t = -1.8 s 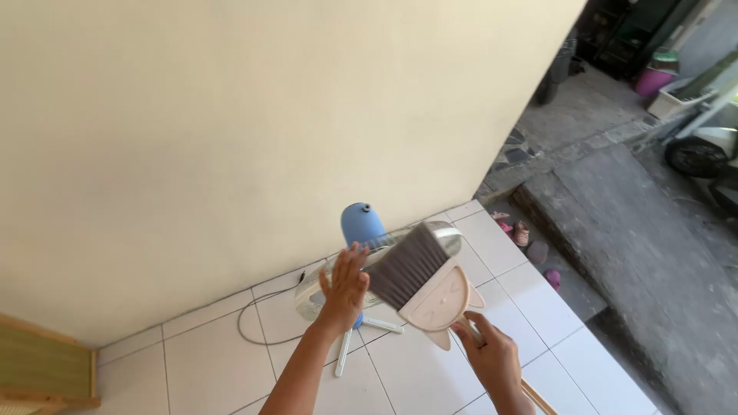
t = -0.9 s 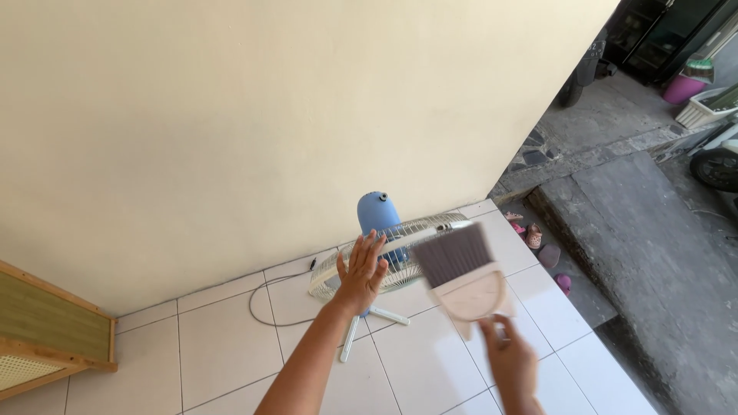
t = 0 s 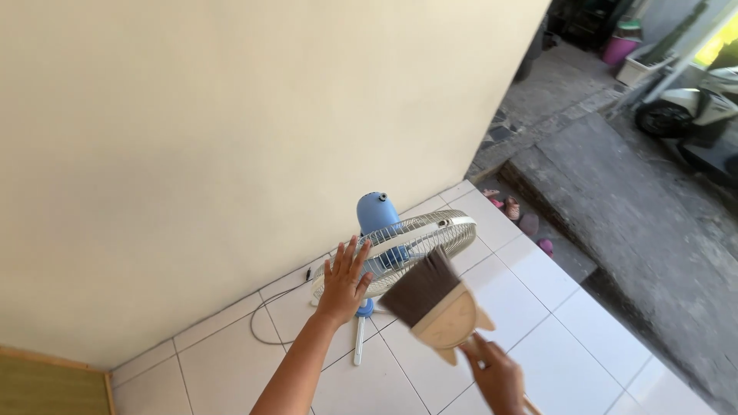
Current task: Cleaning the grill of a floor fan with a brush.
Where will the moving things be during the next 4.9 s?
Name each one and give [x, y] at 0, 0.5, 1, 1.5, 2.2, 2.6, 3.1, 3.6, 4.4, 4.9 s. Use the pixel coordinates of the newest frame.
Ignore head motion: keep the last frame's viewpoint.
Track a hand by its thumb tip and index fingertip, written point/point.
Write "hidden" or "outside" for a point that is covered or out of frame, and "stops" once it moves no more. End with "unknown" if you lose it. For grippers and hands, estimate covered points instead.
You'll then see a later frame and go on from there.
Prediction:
long-handled beige cat-shaped brush: [444, 319] [420, 324] [475, 300] [483, 298] [434, 319] [462, 301] [474, 304] [409, 341] [465, 279] [455, 273]
left hand: [373, 274]/[370, 243] [371, 268]/[369, 241] [372, 271]/[369, 243] [372, 269]/[369, 241] [374, 269]/[369, 241] [374, 270]/[370, 242] [374, 272]/[369, 243] [376, 272]/[371, 244] [388, 272]/[380, 235] [397, 272]/[393, 231]
right hand: [463, 349]/[474, 335] [438, 353]/[448, 342] [483, 330]/[494, 331] [493, 327]/[501, 332] [452, 344]/[458, 336] [473, 329]/[481, 325] [485, 329]/[492, 328] [427, 365]/[432, 357] [470, 307]/[469, 303] [467, 298]/[465, 294]

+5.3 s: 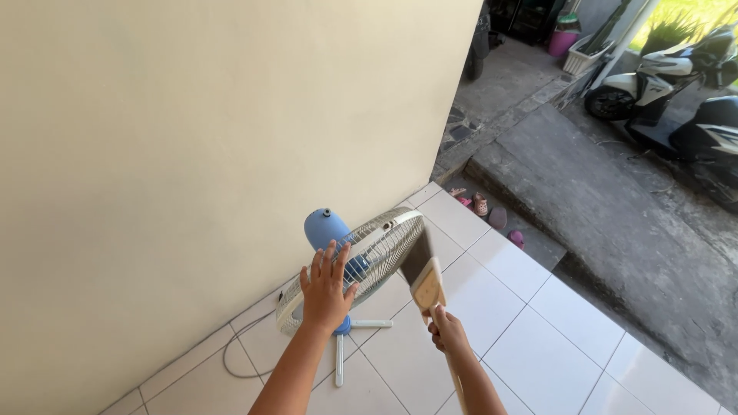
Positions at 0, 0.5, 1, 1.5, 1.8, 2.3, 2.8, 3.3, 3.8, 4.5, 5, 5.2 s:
long-handled beige cat-shaped brush: [427, 286] [412, 301] [408, 342] [402, 341] [388, 332] [427, 292] [385, 262] [293, 260] [292, 307] [299, 306] [323, 283] [314, 300]
left hand: [358, 284]/[348, 245] [359, 288]/[354, 244] [357, 305]/[347, 261] [344, 331]/[332, 283] [340, 342]/[326, 290] [387, 346]/[390, 321] [348, 293]/[352, 281] [266, 291]/[271, 286] [257, 316]/[252, 328] [267, 315]/[264, 323] [289, 297]/[296, 304] [285, 315]/[286, 318]
right hand: [440, 307]/[424, 320] [424, 325]/[409, 339] [422, 362]/[404, 379] [414, 359]/[393, 370] [398, 356]/[376, 362] [419, 328]/[403, 317] [384, 297]/[376, 291] [369, 265]/[399, 242] [363, 281]/[405, 258] [361, 285]/[408, 263] [363, 282]/[410, 262] [373, 281]/[416, 264]

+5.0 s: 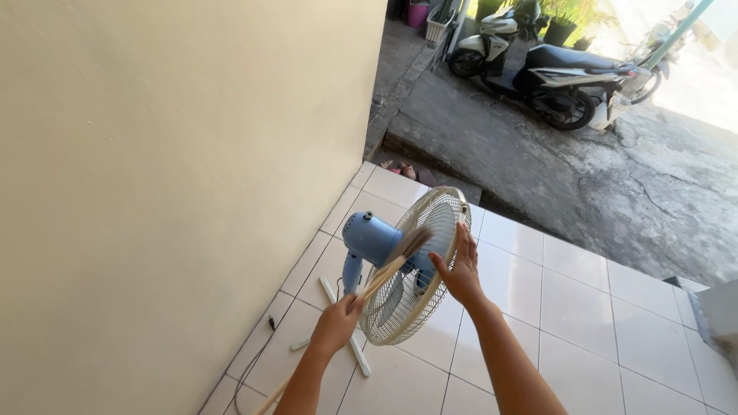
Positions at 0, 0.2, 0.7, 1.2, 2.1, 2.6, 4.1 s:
long-handled beige cat-shaped brush: [386, 272] [363, 299] [384, 282] [358, 307] [370, 292] [358, 309] [372, 296]
left hand: [364, 297]/[363, 304] [344, 323]/[340, 328] [359, 307]/[357, 316] [335, 336]/[330, 339] [346, 320]/[343, 324] [341, 329]/[335, 331] [348, 319]/[343, 327]
right hand: [428, 255]/[459, 223] [433, 252]/[462, 223] [435, 251]/[462, 224] [436, 252]/[462, 224] [443, 249]/[464, 223] stops

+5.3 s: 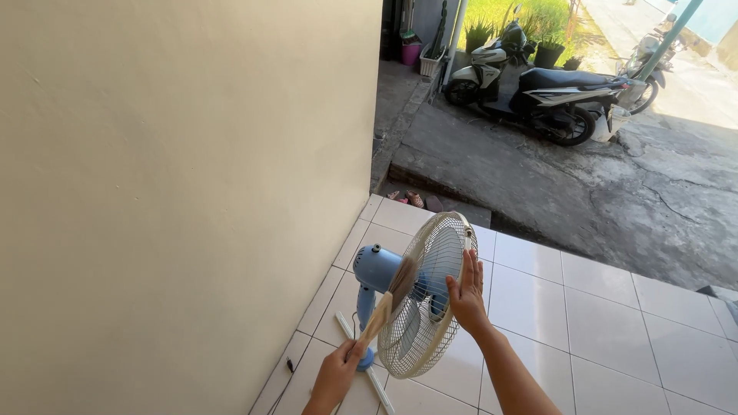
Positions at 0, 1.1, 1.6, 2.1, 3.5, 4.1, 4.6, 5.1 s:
long-handled beige cat-shaped brush: [378, 315] [382, 330] [393, 313] [365, 351] [363, 354] [372, 328] [355, 334] [358, 353]
left hand: [360, 344]/[357, 353] [362, 360]/[360, 367] [371, 342]/[374, 347] [348, 376]/[345, 385] [347, 378]/[342, 379] [352, 351]/[353, 356] [340, 356]/[343, 367] [348, 374]/[356, 387]

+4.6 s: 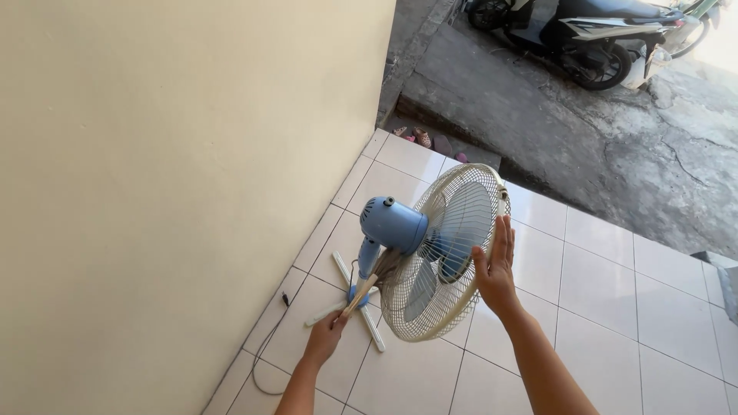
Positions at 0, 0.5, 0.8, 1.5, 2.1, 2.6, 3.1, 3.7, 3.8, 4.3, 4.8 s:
long-handled beige cat-shaped brush: [363, 290] [363, 306] [366, 302] [376, 297] [371, 296] [365, 321] [371, 312] [380, 303] [382, 311] [359, 326] [383, 308]
left hand: [347, 313]/[348, 323] [352, 327]/[359, 340] [354, 322]/[359, 333] [363, 325]/[365, 335] [361, 322]/[369, 331] [350, 348]/[347, 362] [357, 338]/[357, 346] [364, 332]/[367, 331] [368, 333]/[368, 338] [355, 351]/[363, 368] [376, 342]/[376, 341]
right hand: [476, 248]/[498, 218] [472, 245]/[494, 215] [471, 245]/[493, 216] [471, 247]/[493, 218] [469, 246]/[492, 218] [468, 245]/[491, 217] [466, 246]/[488, 218] [463, 247]/[487, 219] [464, 248]/[487, 220] [457, 249]/[480, 219] [458, 261]/[475, 226]

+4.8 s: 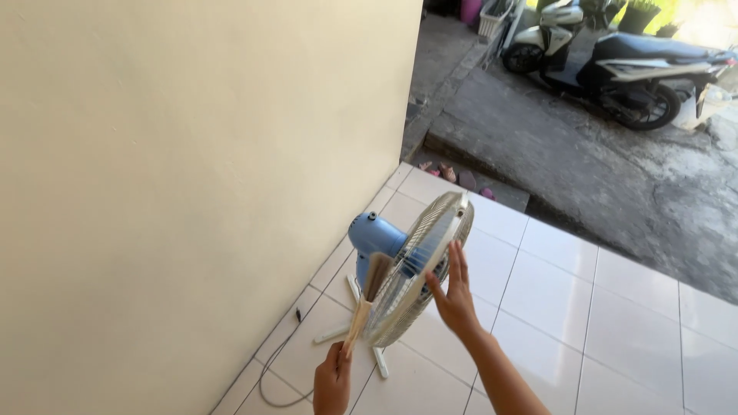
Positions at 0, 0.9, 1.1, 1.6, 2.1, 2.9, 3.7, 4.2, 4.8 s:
long-handled beige cat-shaped brush: [361, 316] [619, 270] [564, 245] [514, 215] [500, 183] [436, 190] [414, 206] [422, 188] [398, 210]
left hand: [349, 346]/[352, 347] [571, 298]/[561, 266] [524, 246]/[511, 225] [494, 195]/[463, 190] [493, 187]/[455, 180] [463, 175]/[429, 183] [459, 177]/[430, 175] [461, 177]/[430, 180] [449, 183]/[445, 209]
right hand: [430, 274]/[451, 243] [603, 288]/[584, 281] [591, 281]/[582, 270] [541, 221]/[534, 225] [523, 181]/[518, 190] [440, 176]/[439, 186] [418, 189]/[420, 193] [424, 171]/[424, 179] [404, 185]/[405, 190]

